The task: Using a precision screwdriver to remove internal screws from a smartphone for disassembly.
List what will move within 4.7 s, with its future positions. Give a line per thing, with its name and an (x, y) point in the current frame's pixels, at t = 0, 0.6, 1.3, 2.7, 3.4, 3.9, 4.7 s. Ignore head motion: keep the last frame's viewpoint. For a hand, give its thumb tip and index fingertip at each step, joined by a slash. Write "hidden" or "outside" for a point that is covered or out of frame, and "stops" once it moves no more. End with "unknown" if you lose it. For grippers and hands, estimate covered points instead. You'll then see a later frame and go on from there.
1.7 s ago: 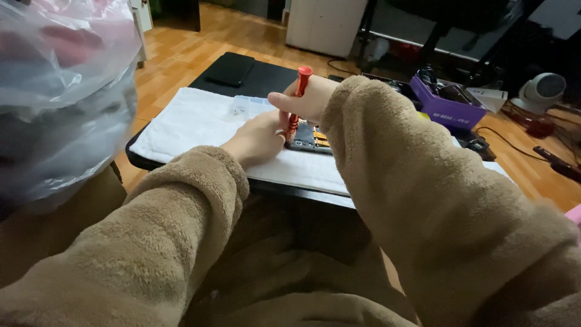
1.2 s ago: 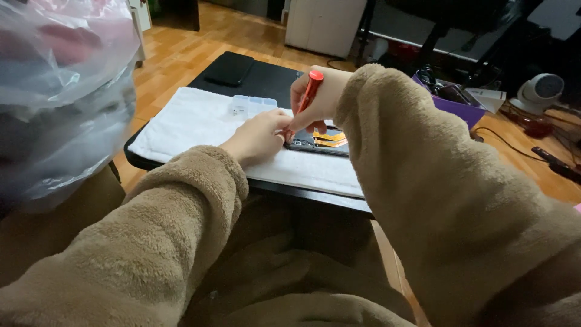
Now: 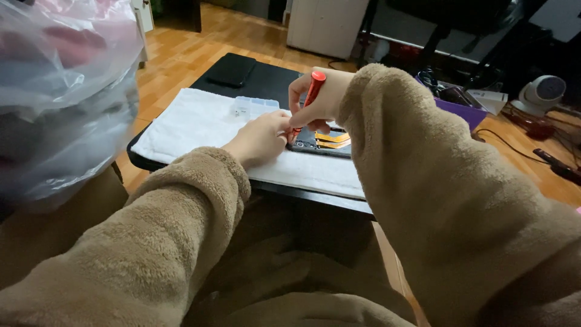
red precision screwdriver: (306, 106) (303, 106) (303, 106) (339, 117) stops
clear plastic compartment box: (254, 108) (254, 108) (254, 108) (254, 108) (254, 108) (271, 107) (265, 108)
left hand: (282, 137)/(292, 146) (281, 137)/(292, 146) (282, 137)/(292, 146) (294, 142)/(294, 147) (273, 115)/(269, 117) (247, 107)/(249, 99) (245, 110)/(252, 107)
right hand: (295, 128)/(298, 119) (286, 118)/(290, 130) (293, 126)/(293, 121) (338, 105)/(342, 108) stops

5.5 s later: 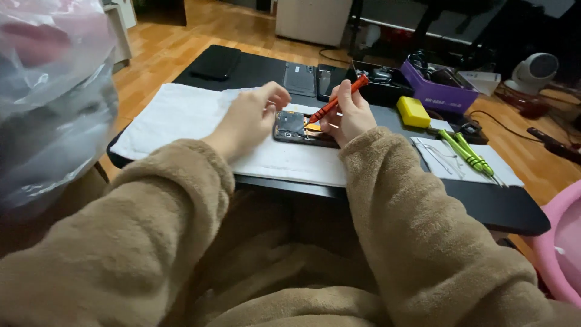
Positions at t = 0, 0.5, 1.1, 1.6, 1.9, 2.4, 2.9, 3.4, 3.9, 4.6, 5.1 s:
red precision screwdriver: (334, 103) (338, 101) (316, 88) (317, 87) (313, 87) (316, 88) (317, 90) stops
left hand: (272, 110)/(288, 102) (277, 118)/(296, 109) (277, 119)/(295, 112) (277, 120)/(299, 120) (275, 122)/(304, 126) stops
right hand: (346, 78)/(332, 96) (352, 74)/(337, 95) (304, 69)/(312, 92) (306, 84)/(312, 95) (306, 93)/(309, 98) (300, 90)/(304, 105) (304, 107)/(305, 107) (290, 80)/(299, 107) (302, 103)/(306, 108) (297, 96)/(301, 106) (306, 108)/(315, 107)

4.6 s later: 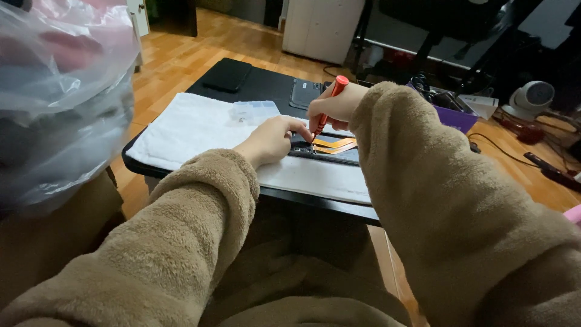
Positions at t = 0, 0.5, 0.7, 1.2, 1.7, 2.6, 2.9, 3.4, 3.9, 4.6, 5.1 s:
right hand: (308, 111)/(311, 121) (315, 123)/(324, 123) (315, 129)/(316, 123) (309, 122)/(309, 127) (318, 117)/(329, 126) (301, 103)/(312, 127) (313, 120)/(326, 121) (324, 126)/(313, 124) (302, 100)/(311, 125) (325, 128)/(316, 126) (311, 107)/(315, 116)

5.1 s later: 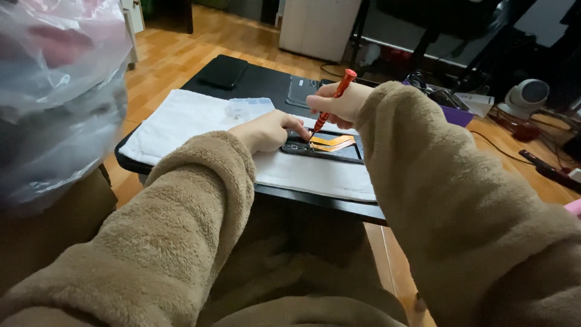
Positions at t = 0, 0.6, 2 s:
right hand: (307, 104)/(312, 113) (320, 130)/(312, 118) (318, 107)/(307, 118)

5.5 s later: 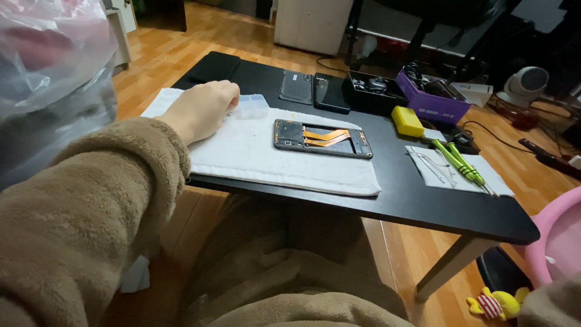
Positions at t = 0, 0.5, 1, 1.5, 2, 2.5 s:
left hand: (228, 107)/(231, 106) (231, 108)/(232, 106) (253, 118)/(264, 116) (266, 126)/(276, 118) stops

